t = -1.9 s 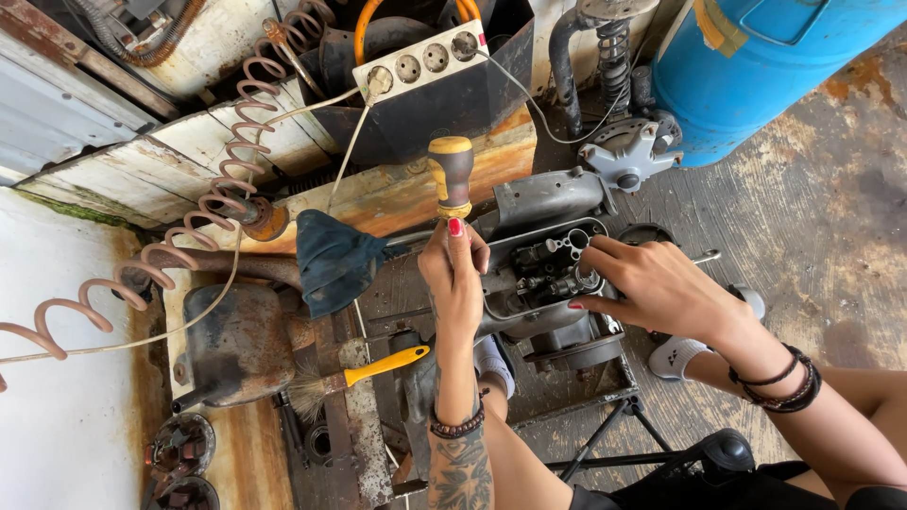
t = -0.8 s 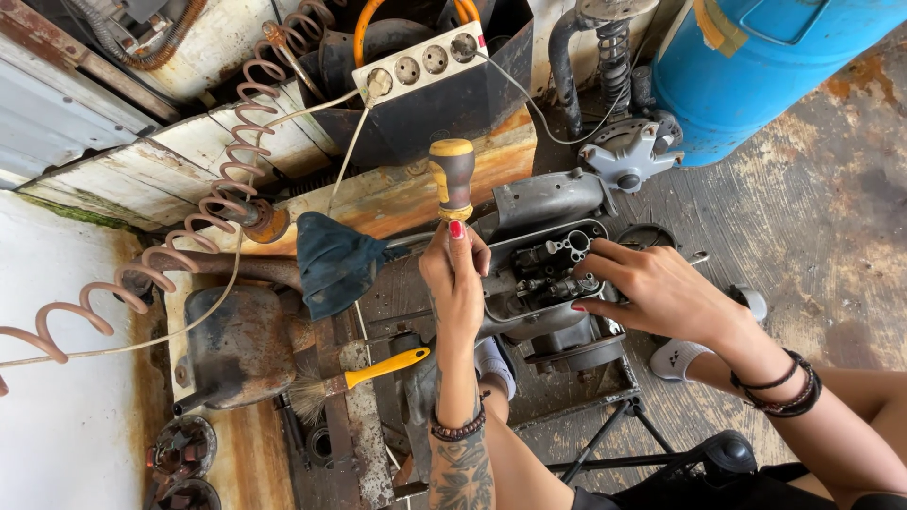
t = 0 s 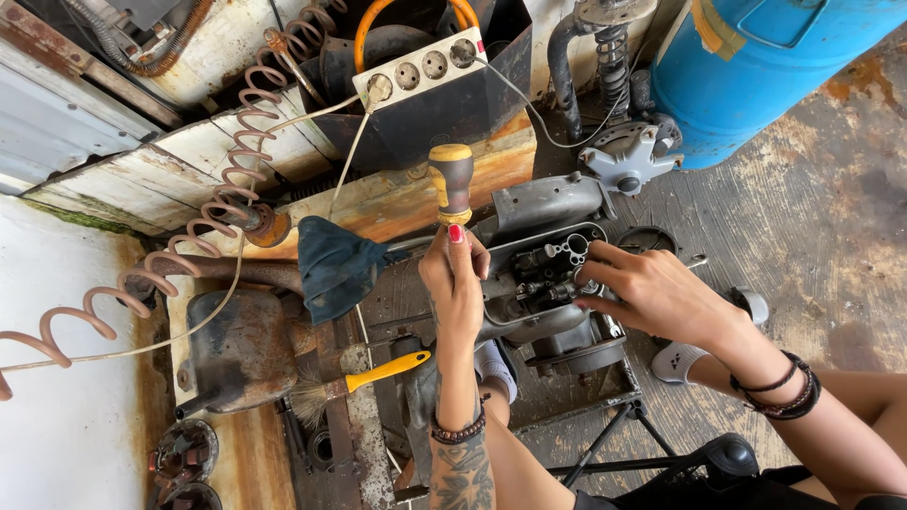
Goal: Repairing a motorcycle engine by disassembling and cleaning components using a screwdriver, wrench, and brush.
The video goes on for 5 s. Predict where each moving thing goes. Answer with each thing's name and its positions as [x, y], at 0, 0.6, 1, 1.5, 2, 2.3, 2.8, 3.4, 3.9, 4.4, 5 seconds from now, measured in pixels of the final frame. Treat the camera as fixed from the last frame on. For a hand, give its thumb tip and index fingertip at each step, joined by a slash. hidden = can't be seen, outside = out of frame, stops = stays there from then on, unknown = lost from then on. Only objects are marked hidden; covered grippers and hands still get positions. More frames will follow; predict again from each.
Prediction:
yellow and grey handled screwdriver: [452, 193] [453, 193] [454, 192] [454, 192] [473, 190] [475, 188] [517, 178] [553, 178] [537, 170] [465, 178] [459, 185]
small steel combination wrench: [693, 264] [684, 262] [690, 265] hidden hidden hidden hidden [689, 230] [577, 208] [516, 234] [496, 237]
left hand: [451, 227]/[481, 268] [452, 228]/[481, 266] [453, 227]/[483, 268] [457, 231]/[483, 270] [478, 220]/[500, 266] [482, 214]/[499, 261] [518, 204]/[530, 238] [603, 232]/[562, 228] [561, 222]/[566, 227] [506, 209]/[521, 223] [532, 220]/[521, 235]
right hand: [582, 301]/[586, 288] [592, 296]/[580, 295] [589, 291]/[582, 289] [629, 275]/[630, 270] [679, 285]/[682, 284] [666, 280]/[673, 281] [706, 232]/[706, 235] [699, 178]/[662, 150] [679, 187]/[673, 149] [660, 288]/[657, 275] [683, 269]/[693, 268]

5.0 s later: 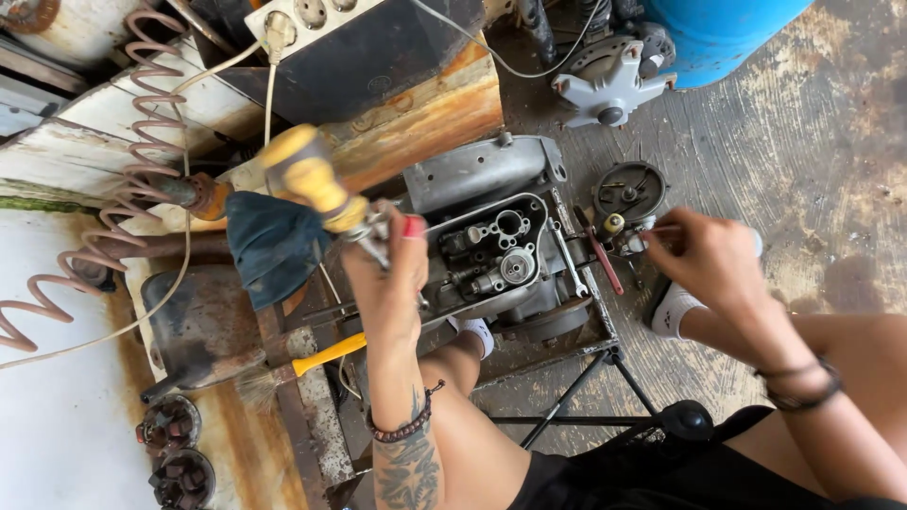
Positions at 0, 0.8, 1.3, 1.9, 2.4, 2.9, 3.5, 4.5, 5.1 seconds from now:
yellow and grey handled screwdriver: [323, 190] [503, 188] [508, 189] [507, 188] [509, 185] [510, 194] [520, 197] [529, 202] [540, 187]
small steel combination wrench: [380, 249] [469, 239] [471, 237] [471, 235] [473, 235] [474, 240] [480, 244] [485, 245] [498, 246]
small screwdriver with reddish-brown handle: [666, 229] [571, 309] [570, 307] [570, 299] [560, 297] [563, 297] [550, 300] [584, 266] [603, 266]
small round fuel filter screen: [517, 265] [517, 265] [517, 265] [517, 265] [517, 265] [517, 265] [515, 268] [514, 268] [568, 272]
left hand: [423, 225]/[416, 240] [515, 268]/[491, 224] [515, 267]/[492, 229] [515, 269]/[492, 232] [521, 270]/[495, 230] [513, 276]/[495, 246] [520, 287]/[496, 244] [520, 287]/[499, 233] [551, 263]/[518, 234]
right hand: [645, 237]/[659, 234] [605, 332]/[578, 306] [597, 327]/[569, 301] [591, 313]/[566, 298] [581, 317]/[566, 300] [582, 307]/[553, 296] [557, 308]/[535, 295] [589, 276]/[578, 263] [568, 278]/[573, 265]

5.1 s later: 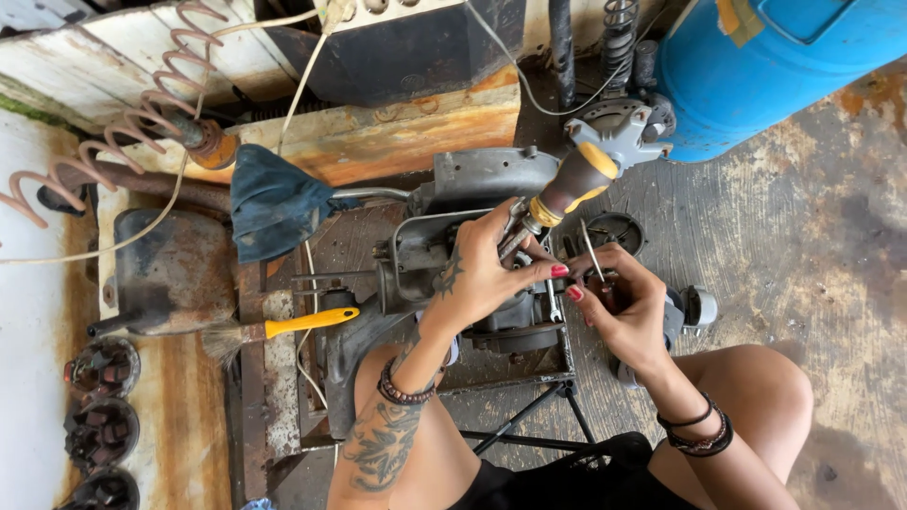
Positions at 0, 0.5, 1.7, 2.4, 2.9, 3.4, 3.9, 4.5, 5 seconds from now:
yellow and grey handled screwdriver: [563, 194] [586, 183] [616, 172] [628, 174] [627, 174] [565, 156] [449, 137] [419, 145] [385, 151]
small steel combination wrench: [513, 239] [547, 235] [580, 226] [588, 226] [585, 225] [535, 215] [450, 198] [463, 225] [426, 226]
small screwdriver with reddish-brown handle: [601, 278] [654, 265] [689, 247] [692, 243] [681, 243] [671, 253] [682, 246] [601, 235] [588, 206]
small round fuel filter screen: [565, 280] [610, 278] [637, 246] [644, 243] [640, 244] hidden hidden hidden hidden
left hand: [558, 263]/[534, 233] [617, 274]/[565, 252] [622, 237]/[618, 210] [629, 241]/[623, 219] [635, 234]/[624, 223] [588, 200]/[569, 206] [466, 174]/[489, 213] [451, 161]/[474, 196] [409, 176]/[443, 177]
right hand: [568, 282]/[573, 272] [607, 275]/[612, 265] [643, 252]/[652, 245] [650, 232]/[655, 225] [648, 243]/[656, 241] [651, 252]/[655, 255] [668, 245]/[668, 241] [563, 261]/[569, 242] [572, 224]/[568, 195]

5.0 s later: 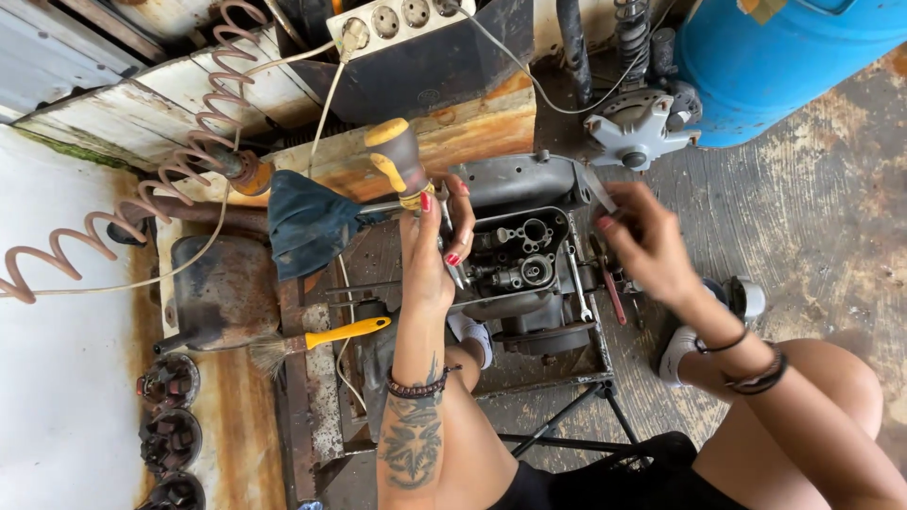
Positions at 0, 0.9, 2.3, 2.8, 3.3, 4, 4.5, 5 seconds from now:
yellow and grey handled screwdriver: [405, 173] [353, 190] [360, 186] [360, 187] [357, 185] [607, 194] [767, 150] [631, 172]
small steel combination wrench: [449, 241] [417, 249] [420, 252] [421, 252] [419, 253] [477, 249] [520, 245] [492, 249]
small screwdriver with reddish-brown handle: [612, 207] [655, 192] [645, 160] [624, 173] [607, 189] [614, 189] stops
left hand: [429, 194]/[463, 192] [389, 190]/[410, 189] [395, 191]/[416, 205] [396, 191]/[417, 204] [393, 190]/[414, 202] [629, 237]/[634, 241] [544, 167]/[571, 176] [471, 164]/[527, 162]
right hand: [597, 226]/[591, 198] [669, 197]/[688, 157] [648, 155]/[661, 135] [621, 177]/[623, 151] [621, 172]/[627, 137] [703, 232]/[660, 149] [773, 133]/[797, 115] [622, 171]/[637, 136]

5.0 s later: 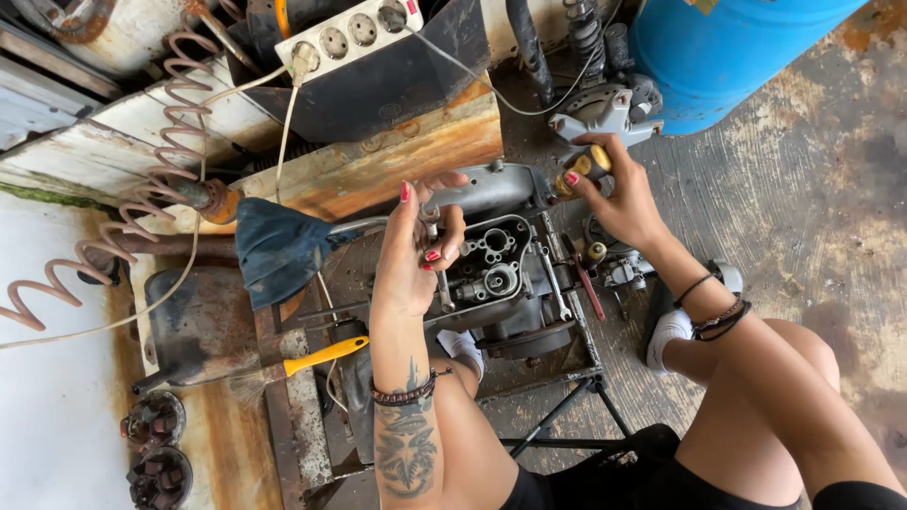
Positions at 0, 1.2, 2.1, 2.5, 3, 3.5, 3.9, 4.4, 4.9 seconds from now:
small steel combination wrench: [438, 266] [394, 214] [393, 382] [396, 389] [388, 388] [406, 400] [411, 402] [433, 411] [462, 376]
carburetor cover with orange float: [495, 283] [495, 283] [495, 283] [491, 276] [485, 274] [498, 261] [508, 255] [558, 245] [556, 317]
left hand: [406, 184]/[466, 176] [329, 182]/[351, 147] [336, 325]/[359, 345] [339, 335]/[362, 353] [336, 338]/[353, 354] [348, 348]/[376, 363] [350, 354]/[381, 364] [438, 346]/[438, 348] [533, 348]/[506, 298]
right hand: [569, 173]/[580, 137] [684, 115]/[693, 95] [493, 304]/[475, 237] [486, 296]/[472, 238] [480, 296]/[475, 265] [513, 261]/[513, 231] [533, 242]/[532, 230] [592, 236]/[548, 243] [618, 320]/[577, 287]

